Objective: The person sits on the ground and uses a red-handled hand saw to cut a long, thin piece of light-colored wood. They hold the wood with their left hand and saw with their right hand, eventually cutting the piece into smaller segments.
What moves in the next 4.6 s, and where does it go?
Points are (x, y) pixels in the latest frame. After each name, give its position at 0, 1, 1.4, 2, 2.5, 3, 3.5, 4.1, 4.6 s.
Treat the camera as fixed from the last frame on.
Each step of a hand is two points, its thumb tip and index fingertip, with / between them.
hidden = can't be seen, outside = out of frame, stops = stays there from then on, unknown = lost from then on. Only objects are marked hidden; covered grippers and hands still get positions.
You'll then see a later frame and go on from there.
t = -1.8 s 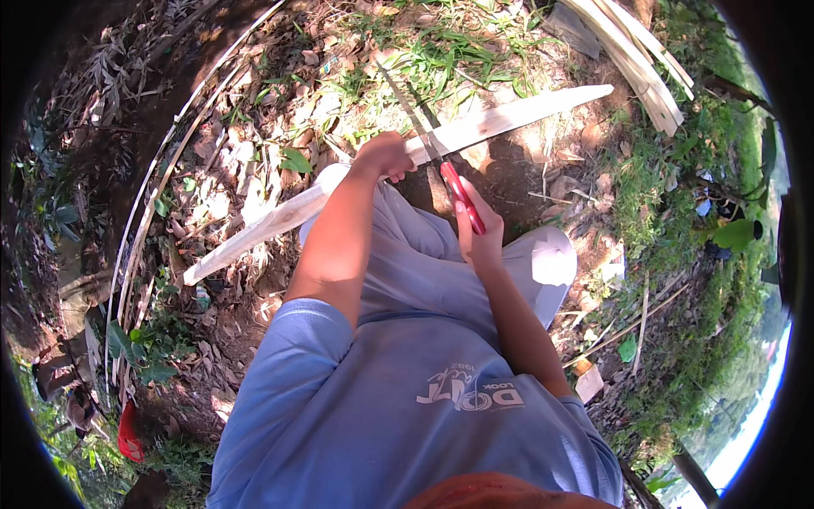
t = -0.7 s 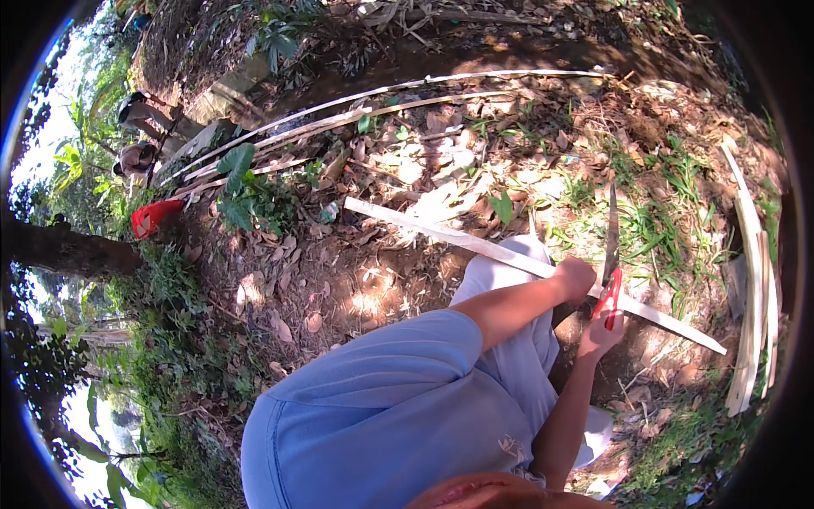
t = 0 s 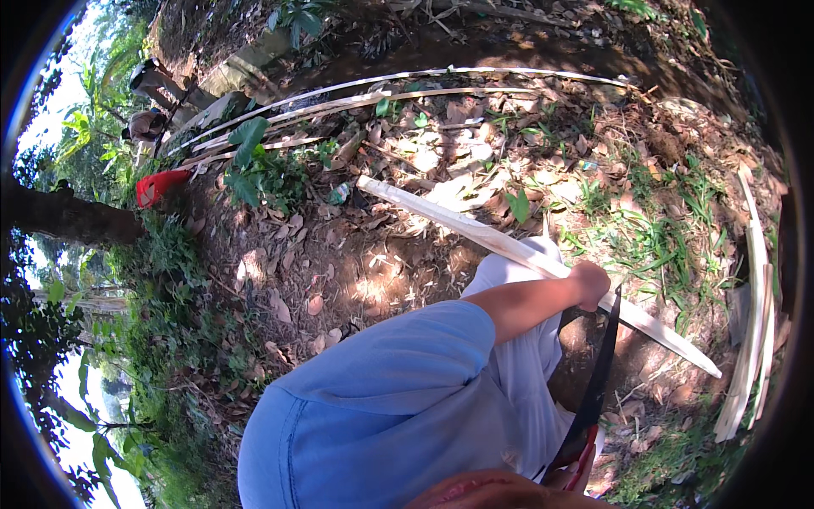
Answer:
red-handled hand saw: (593, 405) (609, 381) (611, 363) (622, 341) (611, 345) (611, 337) (611, 333) (614, 325) (601, 342)
long light-colored wooden plank: (560, 274) (563, 274) (559, 281) (566, 281) (576, 279) (575, 274) (567, 268) stops
left hand: (586, 304)/(585, 299) (585, 306)/(588, 297) (585, 306)/(589, 300) (585, 300)/(587, 296) (586, 295)/(582, 290) (582, 310)/(593, 275) (585, 304)/(596, 284) (583, 309)/(589, 297) (585, 311)/(590, 296)
right hand: (580, 442)/(597, 430) (595, 436)/(608, 422) (611, 415)/(623, 401) (629, 380)/(638, 365) (597, 389)/(613, 376) (597, 380)/(612, 368) (608, 374)/(622, 363) (622, 368)/(630, 356) (583, 390)/(598, 378)

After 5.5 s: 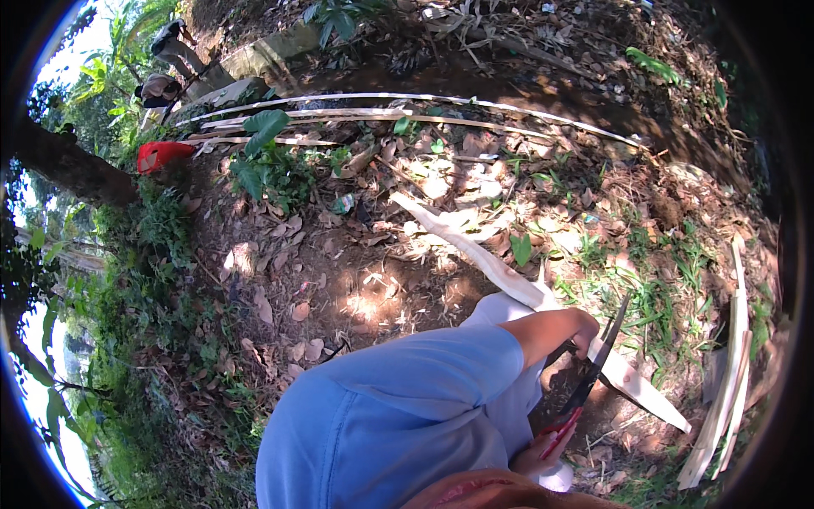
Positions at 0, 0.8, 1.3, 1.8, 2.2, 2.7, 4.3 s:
red-handled hand saw: (584, 387) (579, 419) (596, 419) (612, 395) (615, 354) (616, 331) (612, 358)
long light-colored wooden plank: (560, 316) (570, 330) (573, 331) (576, 325) (577, 323) (581, 323) (574, 345)
left hand: (575, 362)/(575, 347) (571, 352)/(577, 335) (569, 346)/(575, 324) (572, 341)/(575, 320) (571, 332)/(573, 318) (569, 333)/(571, 319) (569, 345)/(573, 326)
right hand: (557, 434)/(572, 425) (548, 463)/(572, 453) (560, 445)/(591, 433) (587, 412)/(610, 400) (592, 362)/(609, 353) (597, 339)/(615, 332) (593, 360)/(610, 356)

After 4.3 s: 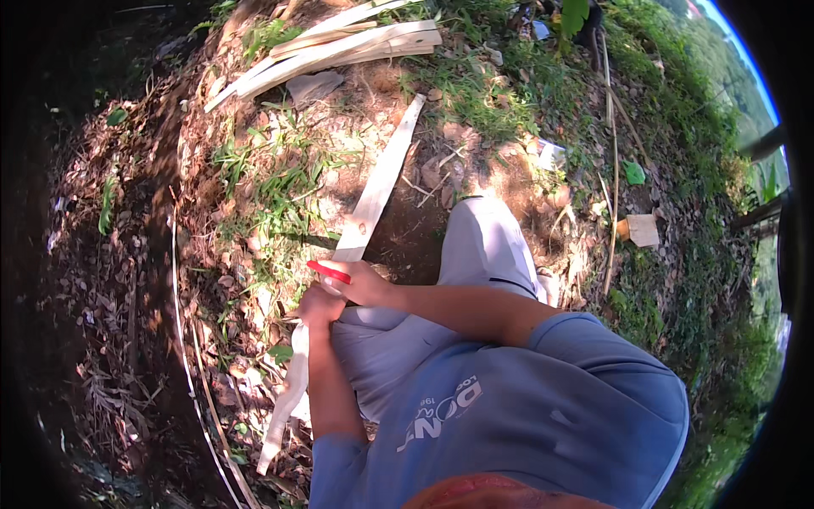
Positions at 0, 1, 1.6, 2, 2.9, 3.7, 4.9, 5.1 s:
red-handled hand saw: (312, 265) (358, 272) (402, 306) (405, 311) (346, 305) (308, 292) (344, 310) (346, 307)
long light-colored wooden plank: (331, 286) (331, 321) (322, 320) (320, 320) (309, 316) (306, 315) (311, 320) (313, 318)
left hand: (331, 294)/(316, 295) (348, 314)/(325, 317) (337, 315)/(331, 321) (336, 315)/(331, 317) (330, 306)/(308, 313) (326, 303)/(302, 308) (329, 303)/(308, 304) (331, 303)/(309, 306)
right hand: (321, 288)/(311, 267) (410, 285)/(396, 262) (469, 318)/(445, 295) (473, 320)/(448, 303) (402, 315)/(376, 293) (346, 297)/(332, 284) (384, 316)/(368, 295) (397, 313)/(381, 293)

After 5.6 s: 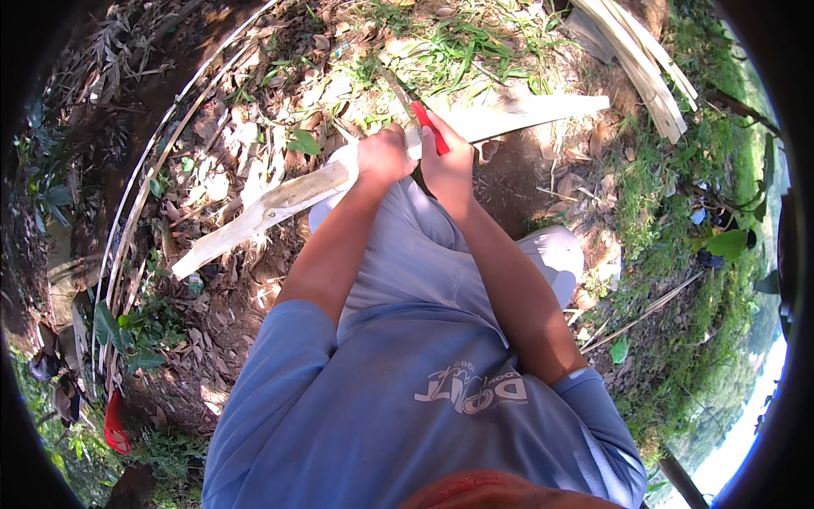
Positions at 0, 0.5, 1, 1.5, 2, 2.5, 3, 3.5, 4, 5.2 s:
red-handled hand saw: (415, 108) (416, 124) (485, 221) (455, 196) (461, 186) (415, 121) (417, 111) (437, 158) (485, 235) (439, 159)
right hand: (427, 135)/(431, 116) (438, 166)/(441, 141) (519, 281)/(522, 248) (471, 253)/(479, 219) (474, 240)/(484, 207) (414, 158)/(424, 135) (427, 144)/(430, 123) (461, 207)/(464, 179) (514, 305)/(520, 269) (452, 200)/(458, 173)

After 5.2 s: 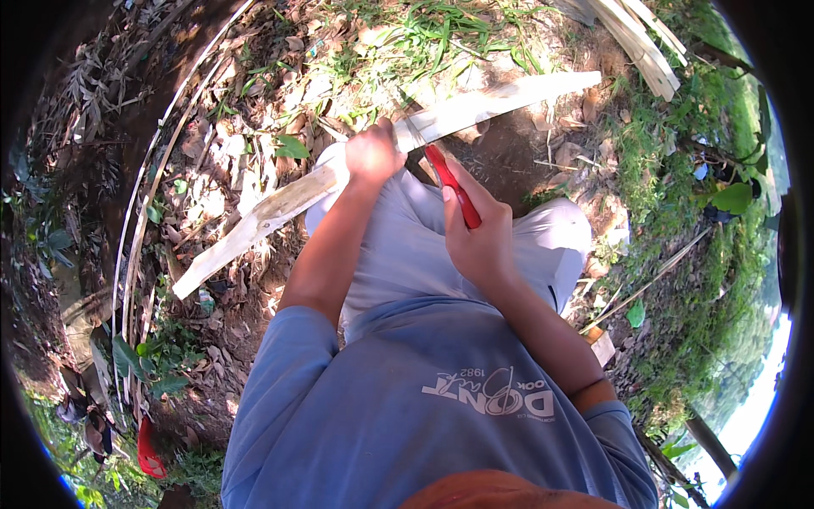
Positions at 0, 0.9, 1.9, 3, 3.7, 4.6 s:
red-handled hand saw: (429, 149) (387, 88) (476, 131) (461, 162) (459, 173) (486, 175)
long light-colored wooden plank: (374, 148) (372, 151) (390, 169) (372, 144) (377, 143) (402, 141)
left hand: (399, 155)/(384, 137) (392, 149)/(383, 137) (406, 173)/(403, 148) (396, 154)/(372, 135) (393, 149)/(376, 134) (419, 151)/(392, 136)
right hand: (448, 191)/(450, 160) (392, 98)/(392, 109) (516, 176)/(514, 149) (487, 215)/(491, 186) (484, 225)/(489, 191) (510, 247)/(520, 205)

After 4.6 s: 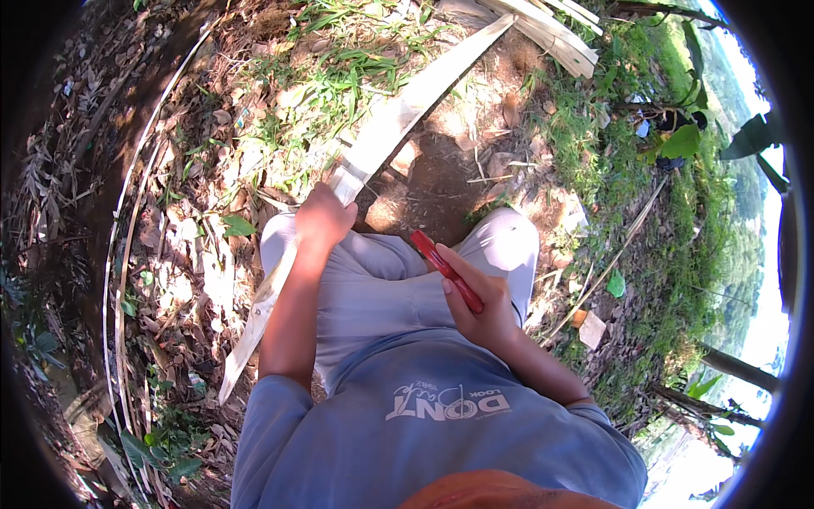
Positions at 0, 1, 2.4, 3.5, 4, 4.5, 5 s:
red-handled hand saw: (407, 227) (424, 234) (408, 208) (411, 225) (419, 212) (519, 220) (455, 219)
long light-colored wooden plank: (333, 201) (343, 216) (339, 216) (338, 217) (328, 219) (325, 196) (345, 229)
left hand: (351, 207)/(324, 198) (360, 220)/(340, 210) (350, 221)/(331, 211) (358, 222)/(342, 217) (353, 211)/(341, 218) (346, 201)/(325, 191) (367, 231)/(343, 214)
right hand: (446, 286)/(445, 246) (464, 276)/(460, 245) (444, 238)/(436, 211) (444, 263)/(441, 236) (476, 265)/(472, 232) (519, 258)/(533, 225) (420, 273)/(422, 238)

